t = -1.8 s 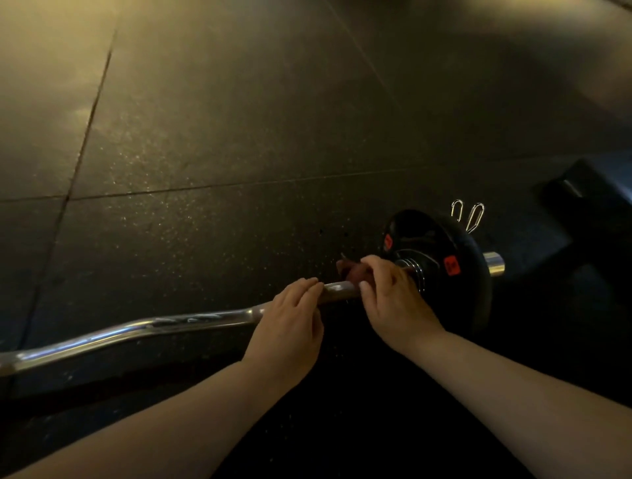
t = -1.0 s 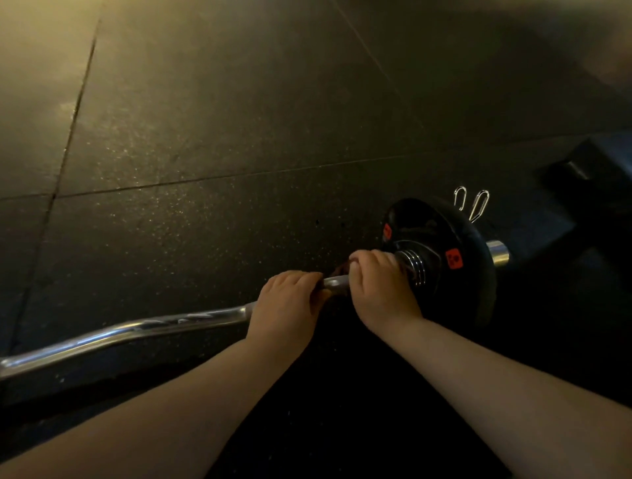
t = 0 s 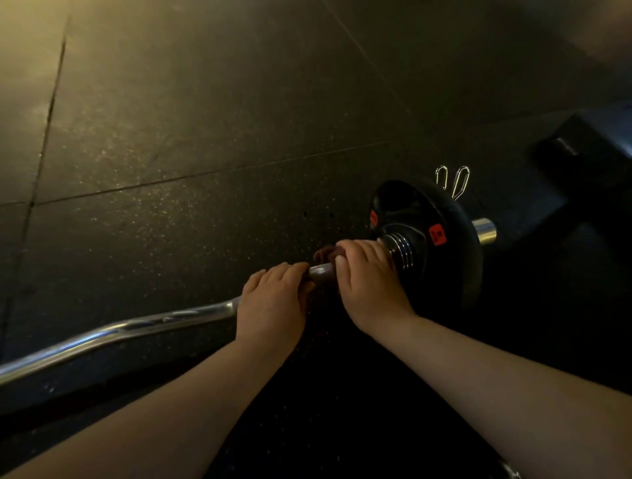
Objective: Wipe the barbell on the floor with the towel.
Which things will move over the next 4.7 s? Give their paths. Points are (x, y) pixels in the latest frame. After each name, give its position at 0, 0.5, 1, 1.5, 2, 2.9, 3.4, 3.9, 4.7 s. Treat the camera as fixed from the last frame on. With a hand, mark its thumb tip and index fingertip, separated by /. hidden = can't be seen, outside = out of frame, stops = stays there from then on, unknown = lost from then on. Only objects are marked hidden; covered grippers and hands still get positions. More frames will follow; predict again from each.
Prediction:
small dark red towel: (329, 255) (333, 253) (344, 250) (325, 253) (303, 260) (301, 267) (315, 259) (308, 260) (291, 273)
left hand: (308, 279)/(308, 255) (307, 282)/(307, 256) (308, 282)/(306, 254) (307, 290)/(307, 254) (307, 292)/(309, 257) (289, 294)/(286, 265) (284, 291)/(283, 263) (275, 291)/(269, 262) (273, 278)/(270, 254)
right hand: (341, 256)/(337, 246) (343, 244)/(339, 249) (344, 273)/(344, 250) (331, 264)/(326, 252) (318, 273)/(310, 258) (317, 277)/(312, 262) (337, 271)/(332, 255) (321, 272)/(319, 255) (300, 282)/(304, 261)

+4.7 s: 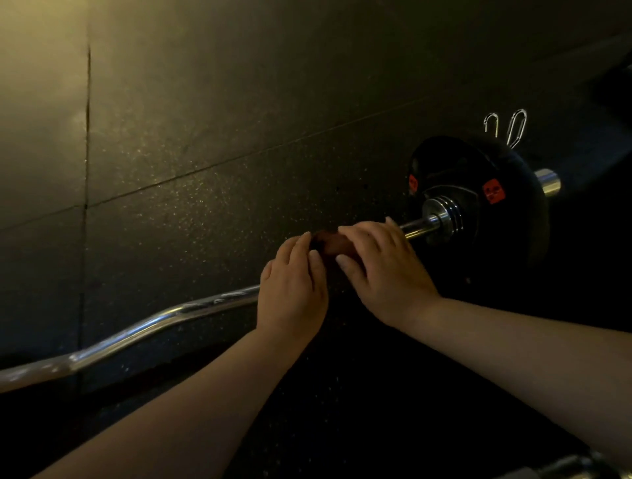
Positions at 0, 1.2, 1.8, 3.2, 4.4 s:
left hand: (314, 252)/(308, 230) (348, 293)/(331, 248) (357, 268)/(343, 239) (356, 289)/(334, 249) (330, 253)/(327, 241)
right hand: (342, 254)/(343, 233) (374, 233)/(367, 232) (367, 232)/(365, 223) (371, 227)/(366, 235) (350, 238)/(344, 231)

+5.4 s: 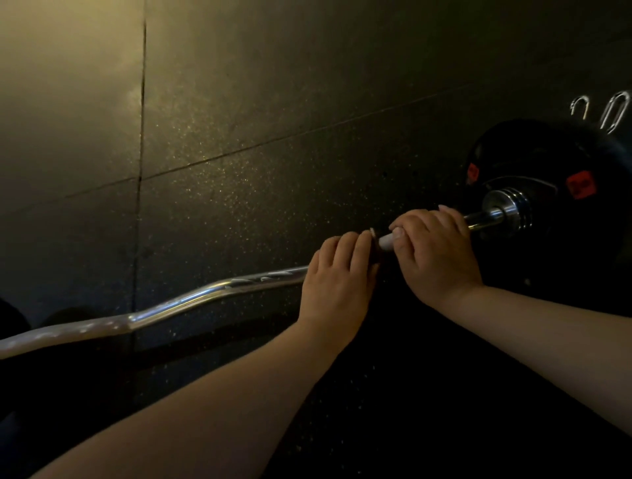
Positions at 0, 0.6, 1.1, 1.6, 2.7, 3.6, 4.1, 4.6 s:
small dark red towel: (373, 248) (369, 248) (345, 244) (370, 242) (354, 239) (368, 247) stops
left hand: (374, 265)/(364, 234) (371, 270)/(360, 239) (373, 292)/(352, 249) (376, 254)/(366, 246) (383, 276)/(361, 242) (368, 265)/(362, 237) (366, 269)/(363, 240) (367, 260)/(360, 239)
right hand: (400, 224)/(394, 231) (385, 218)/(384, 218) (387, 222)/(384, 232) stops

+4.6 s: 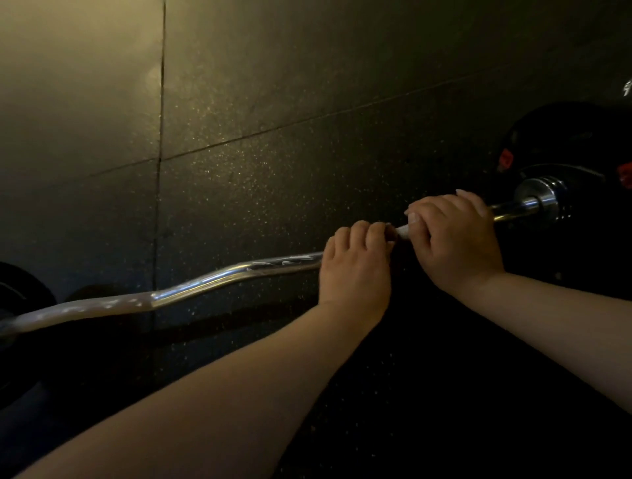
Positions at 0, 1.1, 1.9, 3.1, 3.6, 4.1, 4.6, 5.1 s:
small dark red towel: (389, 233) (347, 253) (325, 256) (299, 238) (298, 250) (338, 254) (328, 252) (317, 250)
left hand: (391, 246)/(383, 225) (340, 255)/(334, 246) (316, 266)/(317, 245) (325, 272)/(321, 249) (304, 275)/(303, 250) (332, 259)/(323, 251) (336, 259)/(324, 257) (323, 272)/(316, 256)
right hand: (414, 209)/(411, 219) (407, 211)/(403, 214) (349, 232)/(364, 241) (337, 239)/(353, 242) stops

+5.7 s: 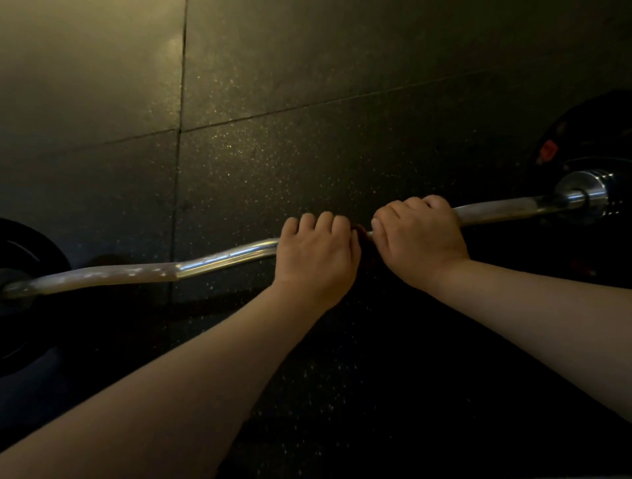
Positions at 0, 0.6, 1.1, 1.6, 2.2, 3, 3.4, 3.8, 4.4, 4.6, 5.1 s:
small dark red towel: (357, 231) (354, 234) (329, 239) (300, 238) (299, 232) (288, 233) (275, 227) (285, 237) (290, 234) (256, 240) (260, 242)
left hand: (351, 230)/(336, 237) (348, 242)/(336, 232) (325, 250)/(323, 230) (290, 244)/(293, 226) (298, 235)/(298, 230) (274, 221)/(279, 233) (295, 256)/(284, 231) (270, 229)/(275, 222) (293, 243)/(295, 226) (232, 234)/(246, 237) (240, 241)/(252, 233)
right hand: (374, 218)/(387, 228) (371, 215)/(386, 225) (371, 216)/(386, 228) (340, 226)/(354, 243) (341, 221)/(356, 243) (317, 219)/(331, 242) stops

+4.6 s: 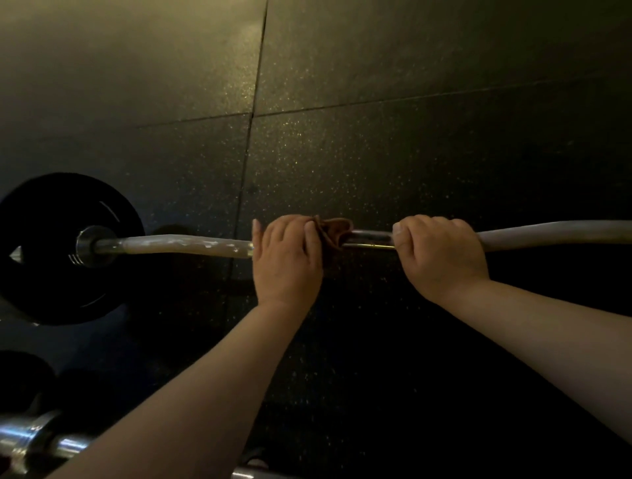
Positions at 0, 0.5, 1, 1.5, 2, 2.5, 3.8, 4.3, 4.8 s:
small dark red towel: (329, 233) (333, 236) (324, 234) (331, 235) (343, 236) (361, 231) (304, 246) (315, 243) (298, 233)
left hand: (309, 224)/(317, 229) (316, 232)/(324, 226) (304, 226)/(312, 230) (314, 226)/(319, 228) (327, 228)/(333, 225) (353, 230)/(354, 225) (285, 246)/(291, 228) (300, 247)/(306, 224) (299, 250)/(302, 233)
right hand: (396, 221)/(404, 244) (396, 221)/(404, 244) (393, 222)/(398, 241) (372, 215)/(379, 243) (373, 215)/(380, 243) (372, 220)/(380, 241) (373, 217)/(381, 241) (366, 228)/(369, 228) (326, 221)/(338, 241)

